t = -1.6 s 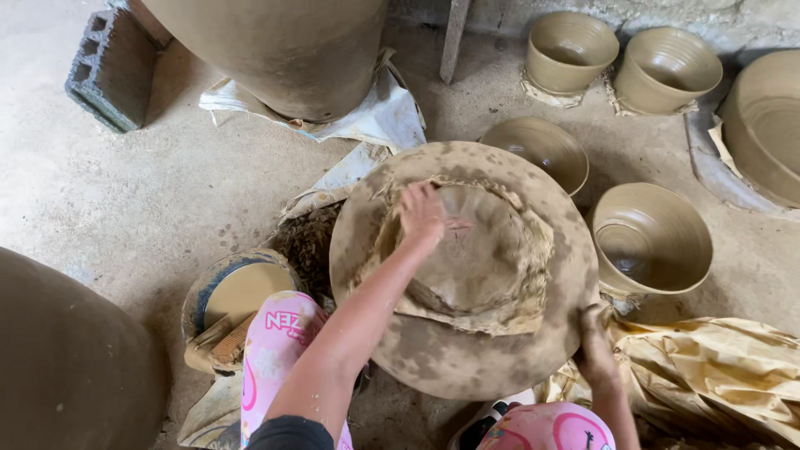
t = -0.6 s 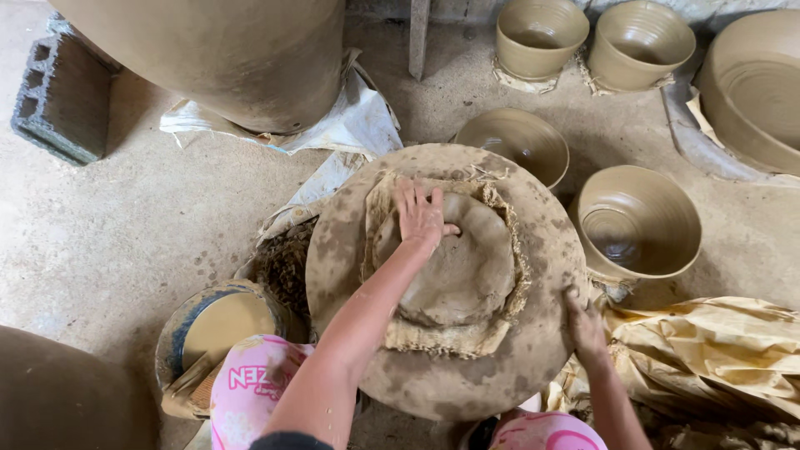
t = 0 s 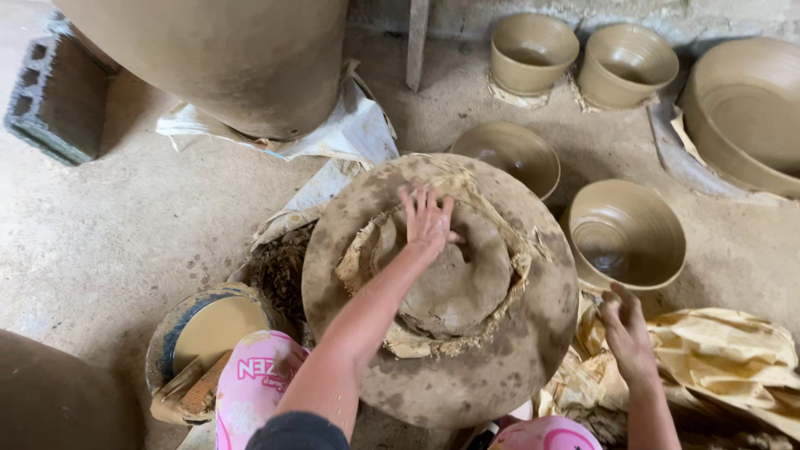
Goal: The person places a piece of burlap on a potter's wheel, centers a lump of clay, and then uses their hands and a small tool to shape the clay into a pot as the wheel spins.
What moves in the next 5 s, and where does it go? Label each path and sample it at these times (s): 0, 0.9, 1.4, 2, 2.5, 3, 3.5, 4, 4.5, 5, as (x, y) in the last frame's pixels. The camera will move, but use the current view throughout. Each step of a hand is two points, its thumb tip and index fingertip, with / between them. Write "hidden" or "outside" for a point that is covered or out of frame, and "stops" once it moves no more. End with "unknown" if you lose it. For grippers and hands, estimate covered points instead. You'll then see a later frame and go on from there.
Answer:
left hand: (462, 226)/(440, 187) (442, 211)/(435, 197) (465, 236)/(447, 197) (461, 234)/(443, 198) (460, 237)/(439, 196) (465, 244)/(436, 196) (459, 240)/(459, 191) (458, 234)/(453, 200) (460, 249)/(438, 192) (459, 249)/(455, 188)
right hand: (609, 299)/(614, 288) (567, 369)/(576, 353) (585, 273)/(594, 269) (564, 351)/(569, 339) (592, 265)/(600, 262) (564, 319)/(582, 316) (545, 229)/(549, 208) (534, 203)/(545, 182) (560, 278)/(568, 266) (558, 276)/(567, 271)

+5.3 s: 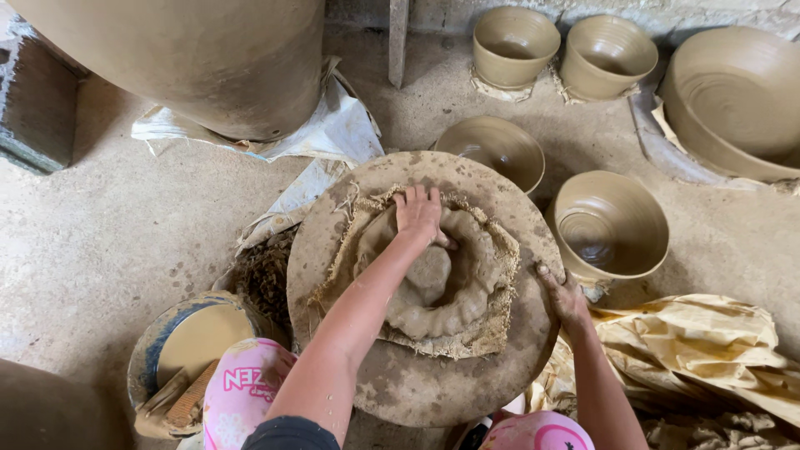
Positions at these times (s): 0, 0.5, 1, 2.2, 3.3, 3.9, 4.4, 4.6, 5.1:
round potter's wheel: (425, 289) (423, 282) (423, 281) (430, 289) (425, 281) (426, 294) (437, 274) (425, 280) (429, 275)
lump of clay on burlap: (428, 266) (424, 259) (424, 260) (429, 263) (426, 259) (429, 269) (435, 251) stops
left hand: (443, 241)/(431, 195) (440, 233)/(433, 196) (438, 208)/(439, 196) (441, 231)/(423, 192) (435, 208)/(436, 194) (432, 227)/(428, 196) (452, 241)/(455, 242) (456, 245)/(457, 246) (457, 238)/(455, 242)
right hand: (540, 267)/(552, 264) (539, 287)/(555, 279) (568, 331)/(579, 316) (546, 262)/(554, 269) (514, 324)/(508, 301) (570, 272)/(562, 274) (563, 413)/(555, 380) (583, 409)/(573, 392) (586, 398)/(578, 386)

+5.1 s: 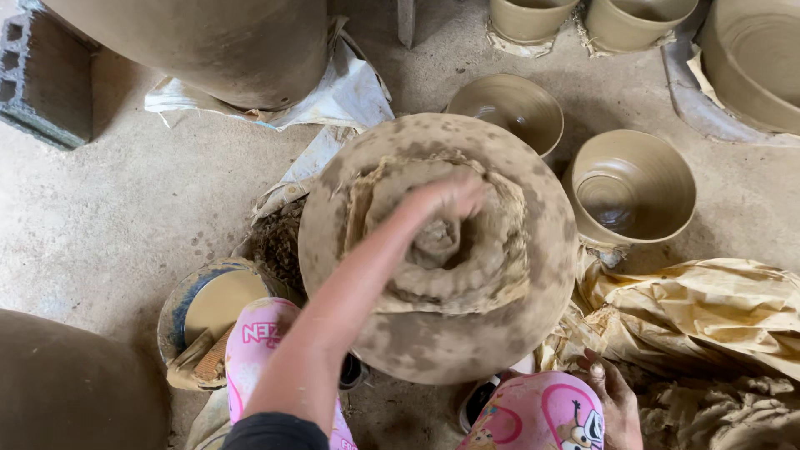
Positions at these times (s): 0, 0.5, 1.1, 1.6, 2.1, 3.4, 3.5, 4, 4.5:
left hand: (464, 212)/(463, 215) (457, 231)/(454, 234) (461, 234)/(459, 233) (460, 240)/(460, 241) (470, 232)/(471, 233) (467, 244)/(461, 247) (472, 233)/(466, 237) (454, 250)/(450, 253) (449, 247)/(445, 249)
right hand: (593, 367)/(587, 355) (619, 292)/(613, 271) (526, 276)/(526, 249) (526, 280)/(526, 253) (536, 277)/(533, 254) (531, 278)/(528, 254) (535, 277)/(531, 254) (534, 274)/(531, 250) (525, 278)/(523, 253)

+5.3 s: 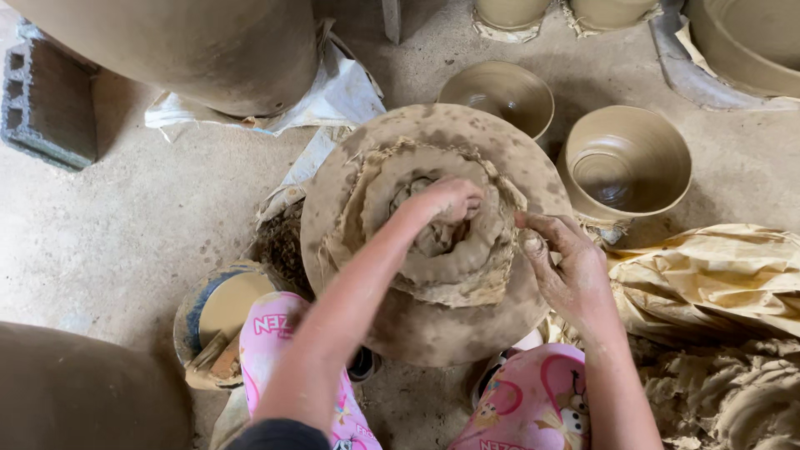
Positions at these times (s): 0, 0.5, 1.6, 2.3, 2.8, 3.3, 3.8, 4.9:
round potter's wheel: (438, 235) (443, 235) (434, 240) (415, 222) (432, 221) (413, 222) (442, 216) (445, 215)
lump of clay on burlap: (434, 214) (437, 214) (435, 216) (422, 200) (421, 205) (432, 202) stops
left hand: (460, 224)/(458, 226) (459, 234)/(457, 236) (459, 227)/(455, 230) (356, 248)/(346, 207) (371, 241)/(352, 198) (380, 241)/(358, 197) (381, 250)/(358, 202) (386, 255)/(362, 204)
right hand: (521, 241)/(516, 219) (521, 234)/(515, 214) (513, 242)/(509, 224) (530, 247)/(535, 226) (569, 218)/(564, 230) (419, 350)/(417, 347) (582, 206)/(563, 226) (547, 279)/(541, 281)

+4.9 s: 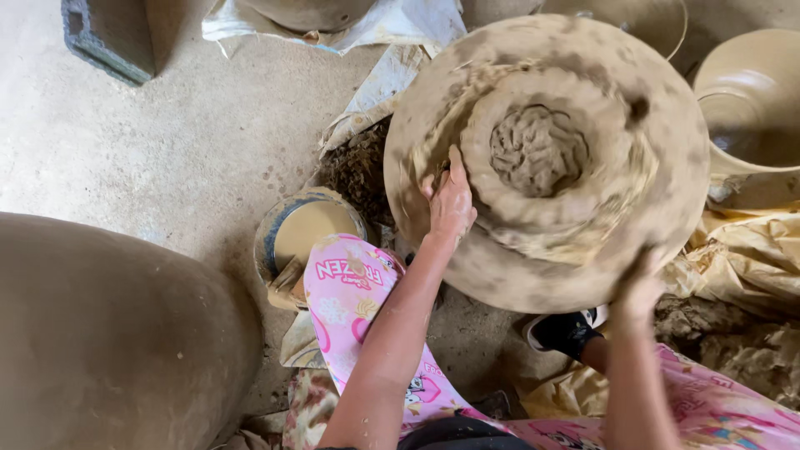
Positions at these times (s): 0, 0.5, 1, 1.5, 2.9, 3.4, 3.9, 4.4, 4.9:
round potter's wheel: (546, 164) (545, 165) (535, 192) (520, 205) (520, 205) (520, 205) (577, 163) (568, 152) (583, 151)
lump of clay on burlap: (542, 149) (544, 146) (542, 162) (526, 179) (526, 179) (526, 179) (531, 150) (524, 154) (522, 158)
left hand: (468, 204)/(450, 145) (466, 210)/(448, 147) (457, 265)/(497, 207) (494, 363)/(547, 316) (475, 237)/(515, 177) (530, 124)/(493, 20) (534, 120)/(493, 51) (545, 123)/(525, 63) (551, 133)/(542, 56)
right hand: (658, 245)/(638, 246) (485, 327)/(476, 308) (568, 301)/(518, 254) (549, 298)/(525, 291) outside (717, 352)/(743, 348) (735, 205)/(675, 189) (713, 213)/(663, 195) (755, 150)/(702, 153)

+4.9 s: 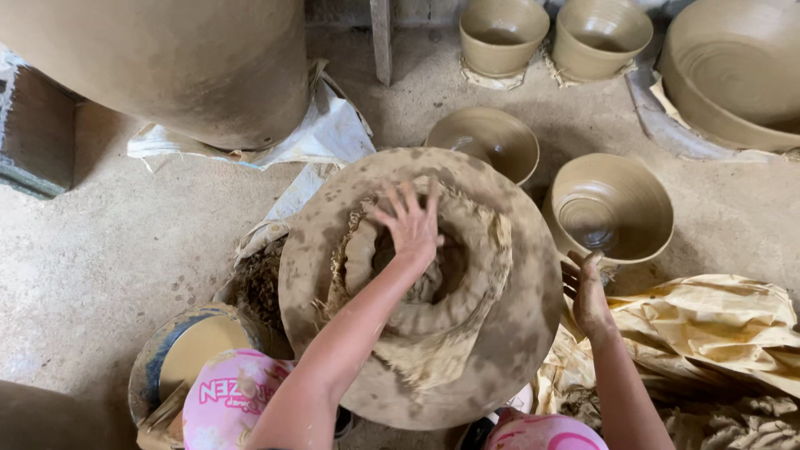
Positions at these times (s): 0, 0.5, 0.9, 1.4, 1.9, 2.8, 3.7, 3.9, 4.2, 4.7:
round potter's wheel: (420, 288) (419, 292) (420, 286) (421, 294) (422, 287) (393, 280) (386, 275) (376, 268) (404, 271) (388, 271)
left hand: (443, 239)/(424, 177) (437, 238)/(420, 187) (435, 231)/(427, 180) (436, 242)/(415, 186) (437, 228)/(424, 179) (436, 228)/(440, 173) (392, 257)/(393, 259) (394, 262)/(396, 266) (394, 265)/(398, 268) (396, 269)/(399, 271)
right hand: (600, 251)/(570, 249) (555, 344)/(546, 339) (579, 275)/(584, 264) (545, 346)/(542, 340) (575, 266)/(588, 264) (557, 246)/(570, 225) (478, 368)/(471, 355) (556, 217)/(572, 218) (502, 347)/(489, 370) (563, 219)/(557, 226)

